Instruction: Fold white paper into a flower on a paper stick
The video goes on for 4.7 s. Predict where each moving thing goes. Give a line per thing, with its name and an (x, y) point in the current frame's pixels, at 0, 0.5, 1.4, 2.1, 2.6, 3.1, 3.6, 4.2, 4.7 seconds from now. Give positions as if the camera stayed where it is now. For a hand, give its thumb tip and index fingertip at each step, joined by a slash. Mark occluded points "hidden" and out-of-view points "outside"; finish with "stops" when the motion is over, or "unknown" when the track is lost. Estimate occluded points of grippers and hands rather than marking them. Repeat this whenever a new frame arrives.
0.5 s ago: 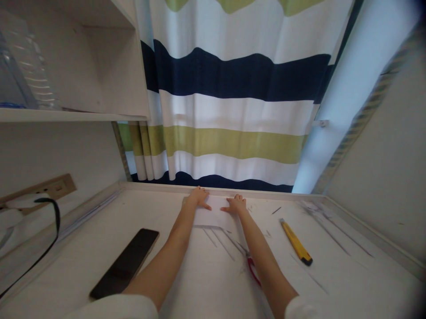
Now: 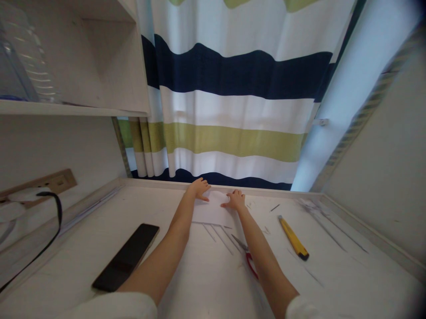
white paper sheet: (213, 209) (214, 203) (242, 188) (237, 208) (238, 207) (238, 210) (245, 211) (245, 210) (237, 190)
left hand: (209, 193)/(211, 189) (210, 179)/(211, 174) (192, 166)/(197, 166) (228, 185)/(229, 184) (226, 183)/(226, 186) (227, 183)/(227, 187) (216, 177)/(214, 183) (232, 201)/(234, 185) (214, 181)/(217, 174)

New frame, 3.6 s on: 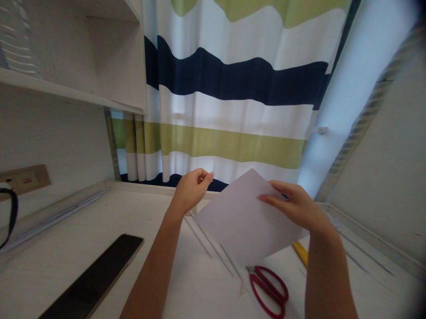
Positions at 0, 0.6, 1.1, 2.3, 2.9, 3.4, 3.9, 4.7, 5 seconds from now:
white paper sheet: (249, 218) (249, 216) (239, 190) (249, 205) (236, 237) (207, 276) (207, 290) outside outside
left hand: (215, 175)/(211, 183) (234, 203)/(235, 185) (213, 179)/(215, 172) (198, 175)/(196, 176) (210, 235)/(223, 243) (207, 271)/(218, 260) (208, 274)/(216, 266) (226, 318)/(235, 308) outside/(235, 307)
right hand: (262, 196)/(257, 192) (262, 197)/(257, 192) (293, 176)/(296, 162) (272, 198)/(267, 196) (255, 216)/(253, 215) (235, 290)/(223, 260) outside/(213, 311) (227, 302)/(230, 288) (227, 304)/(229, 290)

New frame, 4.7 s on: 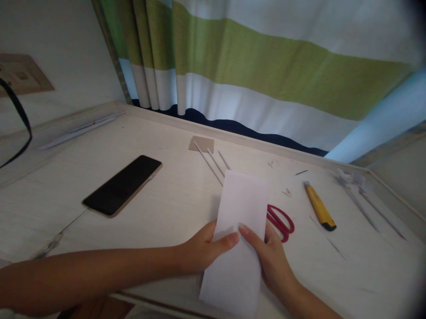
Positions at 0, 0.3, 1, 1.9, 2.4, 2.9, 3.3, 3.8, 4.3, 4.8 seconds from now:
right hand: (242, 225)/(243, 214) (242, 226)/(242, 215) (243, 222)/(239, 218) (242, 222)/(236, 213) (244, 221)/(235, 212) (245, 220)/(234, 215) (244, 221)/(233, 216) (243, 221)/(234, 218) stops

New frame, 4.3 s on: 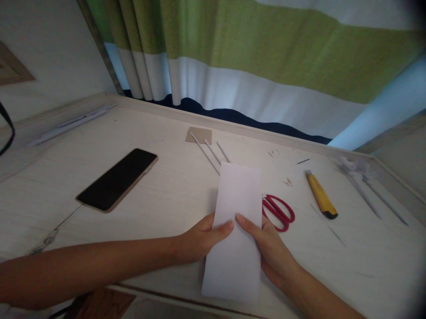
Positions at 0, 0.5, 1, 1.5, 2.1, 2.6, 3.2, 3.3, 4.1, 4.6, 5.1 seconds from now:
white paper sheet: (236, 229) (236, 229) (237, 234) (285, 219) (302, 213) (311, 219) (311, 218) (307, 217) (286, 214) (285, 216) (264, 208)
left hand: (239, 224)/(247, 221) (238, 224)/(245, 218) (239, 233)/(246, 230) (270, 220)/(287, 205) (276, 212)/(283, 204) (282, 219)/(294, 214) (280, 216)/(294, 215) (279, 216)/(288, 212) (268, 210)/(279, 210) (270, 210)/(280, 214) (261, 202)/(268, 203)
right hand: (239, 214)/(230, 210) (238, 215)/(231, 212) (269, 194)/(256, 190) (322, 142)/(303, 146) (368, 127)/(352, 134) (372, 127)/(349, 135) (373, 124)/(347, 135) (369, 124)/(343, 134) (332, 124)/(320, 130) (324, 128)/(313, 131) (303, 134)/(296, 134)

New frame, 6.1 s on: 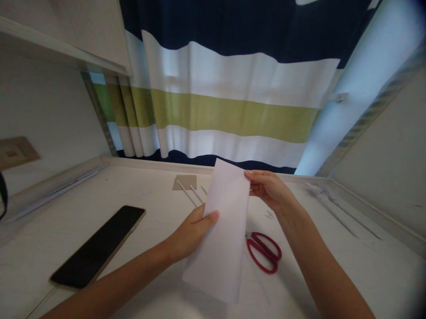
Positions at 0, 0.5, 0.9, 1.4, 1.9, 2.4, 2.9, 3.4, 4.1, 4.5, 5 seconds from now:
white paper sheet: (223, 226) (221, 226) (220, 224) (217, 219) (215, 215) (213, 208) (211, 204) (208, 200) (205, 197) (203, 195) (202, 192)
left hand: (223, 214)/(226, 210) (223, 210)/(224, 209) (224, 211)/(224, 208) (219, 206)/(218, 201) (215, 202)/(216, 197) (211, 201)/(215, 192) (207, 198)/(212, 188) (204, 194)/(208, 186) (202, 191)/(205, 184) (201, 190)/(204, 182) (200, 188)/(203, 179)
right hand: (243, 174)/(242, 177) (238, 172)/(237, 180) (241, 166)/(239, 182) (233, 172)/(231, 185) (228, 178)/(224, 189) (220, 185)/(218, 195) (218, 187)/(215, 196) (216, 190)/(211, 199) (214, 193)/(210, 200) (213, 196)/(209, 205) (213, 195)/(210, 207)

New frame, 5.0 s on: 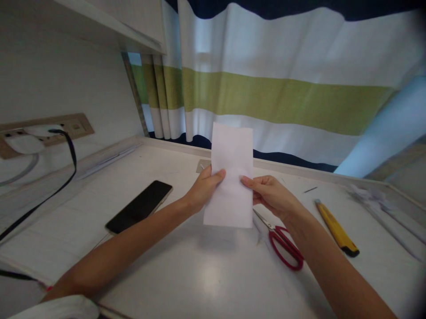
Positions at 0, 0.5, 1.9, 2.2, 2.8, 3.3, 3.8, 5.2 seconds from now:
white paper sheet: (230, 175) (233, 169) (222, 162) (223, 162) (217, 156) (214, 154) (230, 166) (228, 169)
left hand: (229, 170)/(231, 162) (230, 169)/(233, 161) (220, 160)/(224, 154) (219, 159)/(222, 153) (215, 155)/(217, 149) (212, 153)/(214, 147) (227, 166)/(232, 160) (257, 215)/(269, 219)
right hand: (241, 180)/(236, 191) (240, 179)/(234, 185) (233, 188)/(231, 203) (232, 189)/(231, 206) (228, 195)/(228, 213) (226, 193)/(229, 212) (233, 190)/(225, 198) (231, 195)/(240, 213)

